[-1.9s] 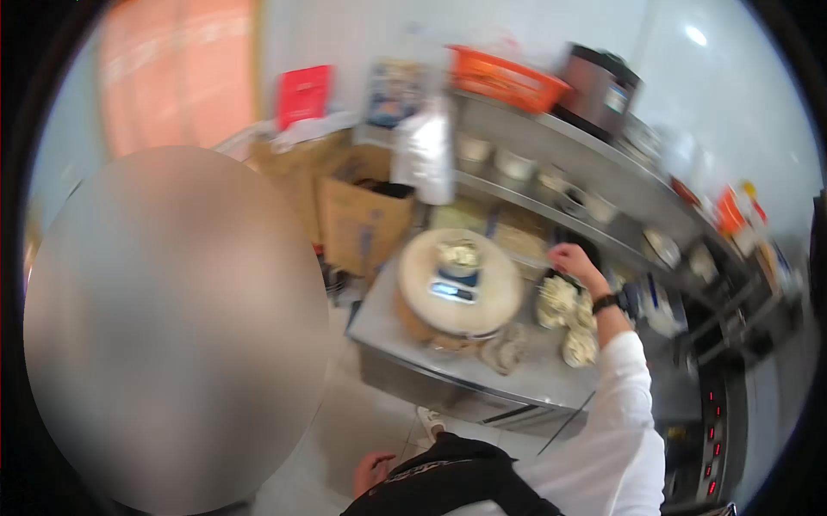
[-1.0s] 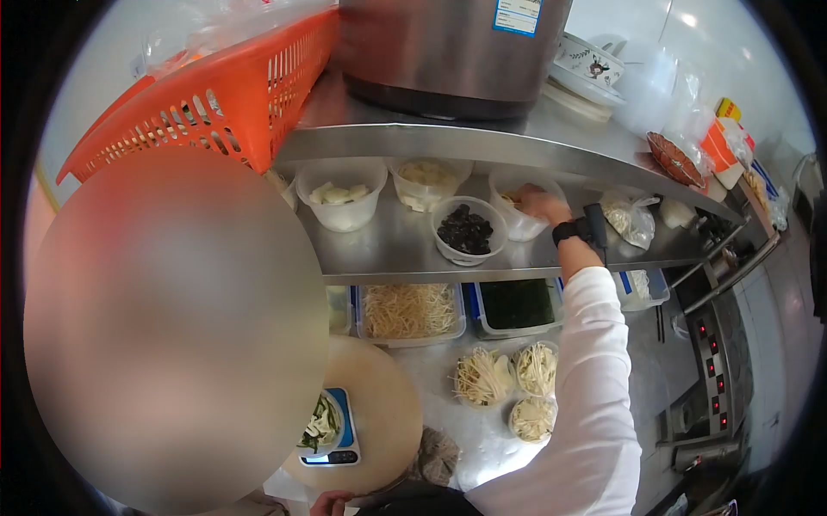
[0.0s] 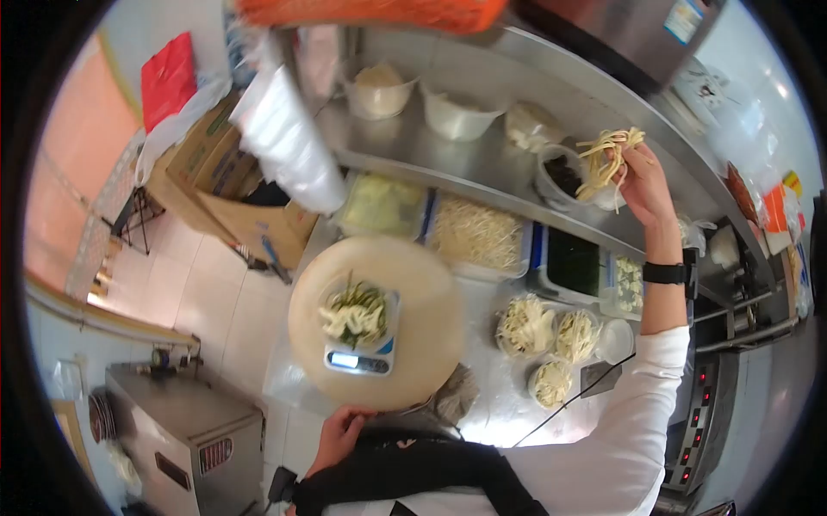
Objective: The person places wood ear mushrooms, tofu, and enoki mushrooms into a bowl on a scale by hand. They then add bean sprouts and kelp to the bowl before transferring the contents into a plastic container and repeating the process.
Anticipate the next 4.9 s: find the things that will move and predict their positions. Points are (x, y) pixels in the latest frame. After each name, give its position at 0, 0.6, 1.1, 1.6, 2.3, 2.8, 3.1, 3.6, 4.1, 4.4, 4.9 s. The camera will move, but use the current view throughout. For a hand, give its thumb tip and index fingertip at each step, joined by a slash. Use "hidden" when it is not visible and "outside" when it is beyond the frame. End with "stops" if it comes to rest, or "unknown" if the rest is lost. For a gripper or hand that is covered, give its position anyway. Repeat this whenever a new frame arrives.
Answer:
bunch of yellow tofu skin strips: (607, 160) (343, 314) (356, 309) stops
pinch of black wood ear mushrooms: hidden hidden hidden (571, 174) (354, 312) (341, 295) stops
small white tofu pieces: hidden hidden hidden hidden hidden hidden hidden hidden (557, 135) (546, 116) (423, 253)
left hand: (360, 417)/(369, 413) (292, 397)/(301, 395) (336, 403)/(344, 400) (362, 401)/(369, 397) (345, 338)/(340, 315) (333, 328)/(328, 302) (331, 356)/(328, 332) (315, 352)/(313, 337) (317, 362)/(323, 352) (320, 368)/(325, 359) (313, 331)/(317, 315)
right hand: (622, 144)/(611, 138) (349, 311)/(343, 287) (580, 170)/(579, 160) (574, 169)/(574, 168) (352, 310)/(351, 299) (437, 251)/(430, 235) (559, 122)/(558, 119) (533, 122)/(542, 125) (549, 124)/(551, 126) (544, 114)/(542, 108) (393, 264)/(379, 240)

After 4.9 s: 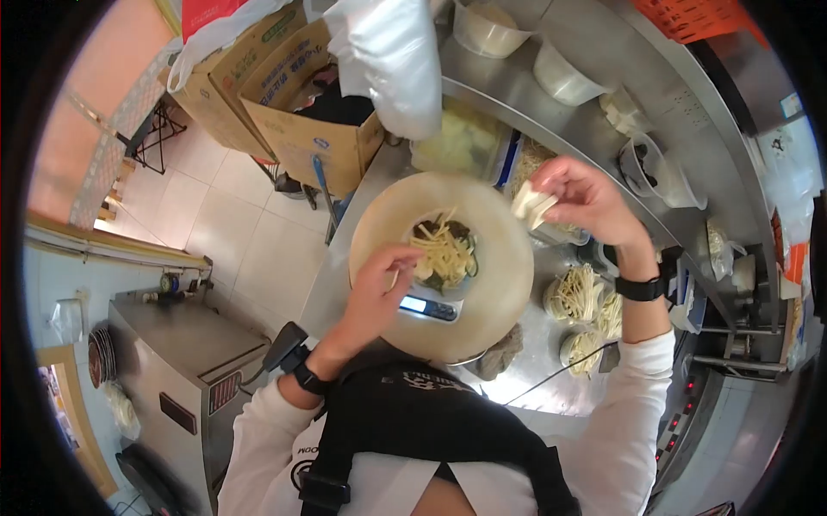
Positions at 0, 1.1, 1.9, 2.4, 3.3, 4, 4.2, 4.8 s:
small white tofu pieces: (532, 204) (436, 252) stops
white radish slice: hidden hidden (560, 55) (579, 52) (414, 246) (438, 282) stops
white radish slice: hidden hidden hidden (584, 54) (465, 248) (466, 243) stops
left hand: (410, 271)/(418, 254) (350, 295)/(361, 290) (354, 292)/(367, 288) (349, 289)/(361, 285) (406, 249)/(404, 233) (412, 272)/(416, 259) (377, 279)/(383, 270) (427, 288)/(431, 275)
right hand: (548, 215)/(538, 186) (563, 71)/(558, 60) (550, 58)/(551, 53) (580, 45)/(579, 45) (470, 249)/(473, 225) (545, 62)/(537, 56) (497, 128)/(497, 122) (478, 266)/(482, 250)

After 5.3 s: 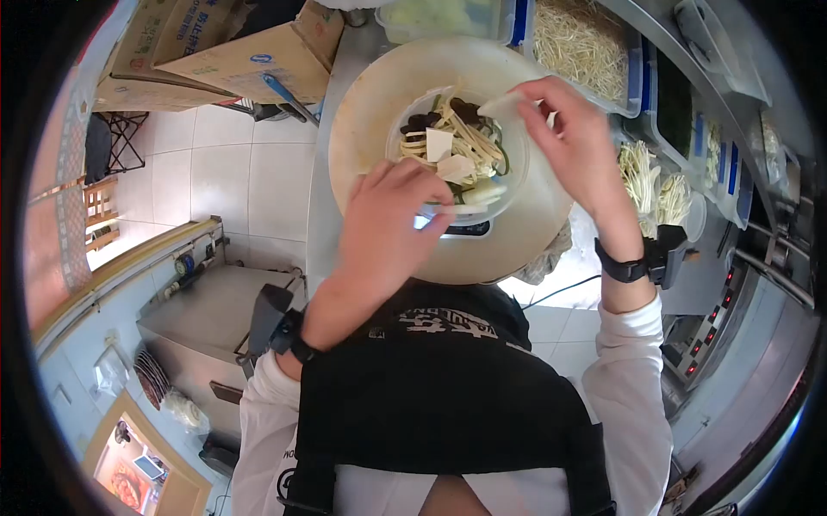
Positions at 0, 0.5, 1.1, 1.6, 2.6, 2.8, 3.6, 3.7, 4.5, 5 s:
white radish slice: (460, 208) (463, 182) hidden hidden hidden hidden hidden hidden hidden hidden
white radish slice: (501, 106) (579, 72) (482, 123) hidden hidden hidden hidden hidden hidden hidden
clear plastic tub of enoki mushrooms: hidden hidden hidden hidden (373, 217) (350, 276) (362, 292) (369, 286) (333, 280) (327, 277)
bunch of enoki mushrooms: hidden hidden hidden hidden hidden hidden (349, 294) (365, 276) (469, 128) (477, 124)
left hand: (439, 214)/(439, 193) (447, 195)/(436, 179) (434, 188)/(430, 167) (342, 216)/(344, 205) (307, 409)/(225, 269) (320, 440)/(244, 316) (328, 390)/(309, 320) (329, 384)/(312, 313) (297, 382)/(282, 309) (295, 391)/(271, 309)
right hand: (525, 116)/(523, 100) (609, 75)/(595, 42) (514, 115)/(507, 95) unknown

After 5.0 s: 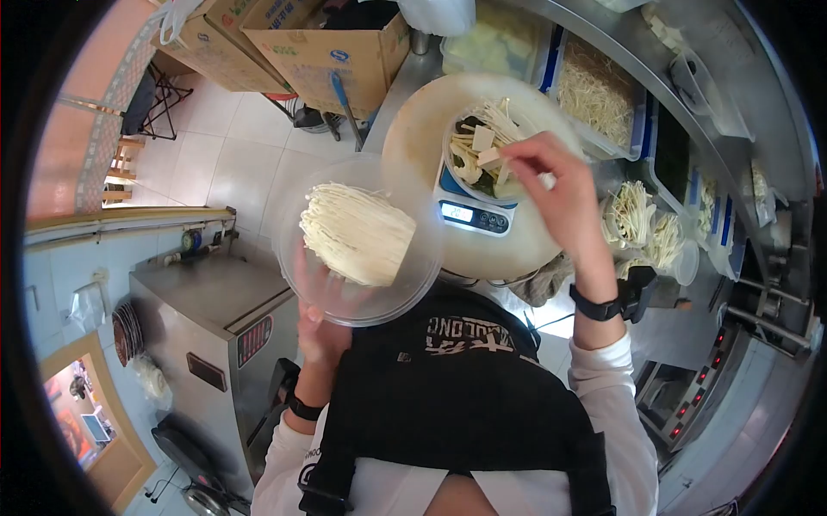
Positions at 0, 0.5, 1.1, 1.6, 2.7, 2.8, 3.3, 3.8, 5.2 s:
clear plastic tub of enoki mushrooms: (359, 240) (364, 287) (373, 285) (380, 262) outside outside hidden hidden hidden
few strands of enoki mushrooms: hidden hidden (400, 262) (523, 222) (508, 138) stops
pale yellow potato slice: hidden hidden hidden hidden hidden hidden hidden (494, 69) (479, 151)
left hand: (316, 307)/(307, 243) (360, 357)/(322, 294) (345, 349)/(314, 285) (336, 324)/(326, 256) (405, 152)/(378, 91) (387, 189)/(384, 145) (395, 230)/(402, 219) (395, 255)/(396, 240) (486, 251)/(495, 234)
right hand: (512, 171)/(504, 157) (387, 291)/(390, 277) (392, 292)/(397, 281) (517, 231)/(485, 206) (579, 44)/(592, 32) (574, 5)/(588, 1) (561, 32)/(557, 36) (497, 79)/(491, 65) (607, 131)/(601, 118)

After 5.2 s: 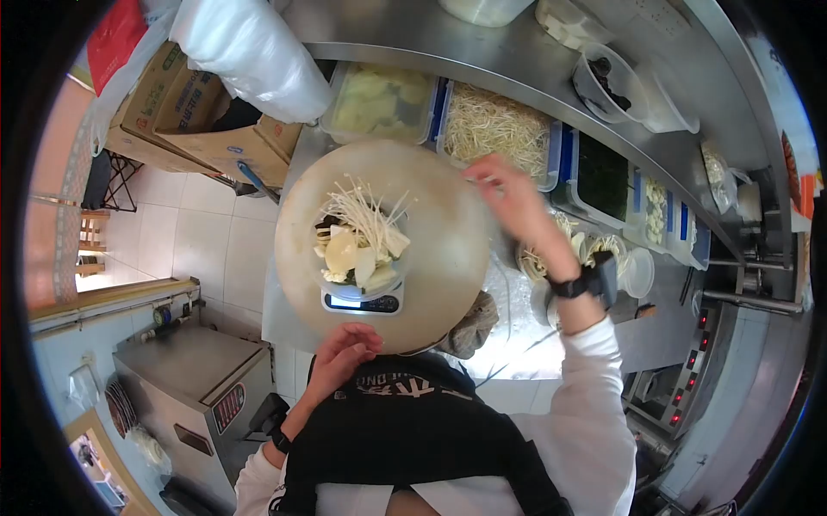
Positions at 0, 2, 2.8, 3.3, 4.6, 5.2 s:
small cauliflower pieces: hidden hidden hidden hidden (643, 223) (585, 219)
left hand: (360, 347)/(368, 330) (407, 347)/(409, 341) (485, 305)/(484, 307) (465, 309)/(464, 310) (467, 311)/(467, 311) (420, 345)/(428, 342)
right hand: (481, 190)/(471, 177) (652, 225)/(652, 219) (659, 211)/(665, 204) (654, 216)/(657, 212) (644, 227)/(641, 221) (600, 227)/(594, 215)

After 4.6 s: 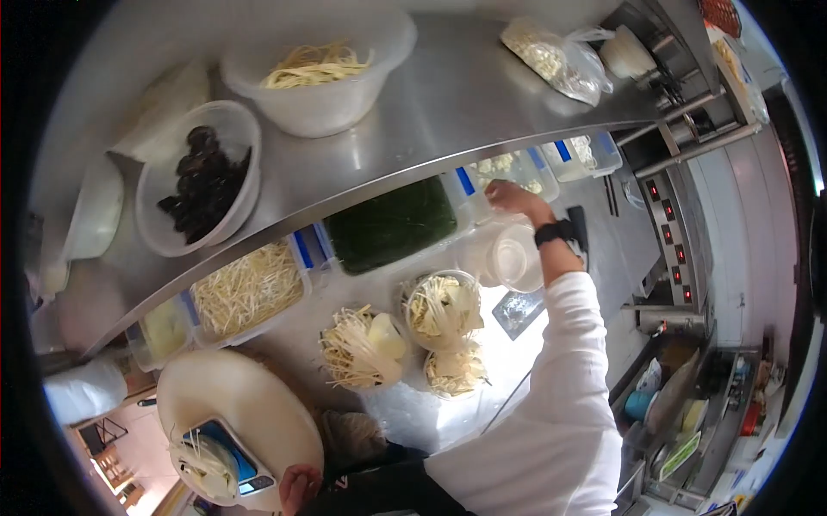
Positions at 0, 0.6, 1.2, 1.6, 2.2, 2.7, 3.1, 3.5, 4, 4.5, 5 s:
clear plastic bowl of mixed vegetables: (204, 466) (204, 466) (204, 466) (204, 466) (204, 466) (220, 477) (380, 493) (490, 431) (480, 407) (420, 430) (422, 424)
pale yellow potato slice: hidden (199, 487) (199, 487) (199, 487) (199, 487) (216, 475) (373, 485) (484, 427) (474, 407) hidden hidden
small cauliflower pieces: (492, 191) (314, 361) (221, 478) (227, 482) (227, 482) hidden hidden hidden hidden hidden hidden
clear plastic bowl of mixed vegetables: (455, 366) (455, 366) (455, 366) (455, 366) (455, 366) (455, 366) (455, 366) (455, 366) (424, 387) hidden hidden
left hand: (302, 475)/(308, 468) outside outside (205, 511)/(198, 506) (197, 506)/(186, 500) outside outside (413, 443)/(414, 435) (410, 405)/(405, 403) (437, 440)/(424, 424) (444, 427)/(438, 403)
right hand: (491, 202)/(485, 195) (310, 391)/(302, 373) (219, 497)/(204, 490) (240, 482)/(232, 484) (219, 484)/(212, 482) (246, 476)/(258, 477) (421, 491)/(423, 495) (522, 421)/(519, 428) (515, 391)/(513, 396) (448, 404)/(455, 402) (526, 344)/(529, 321)

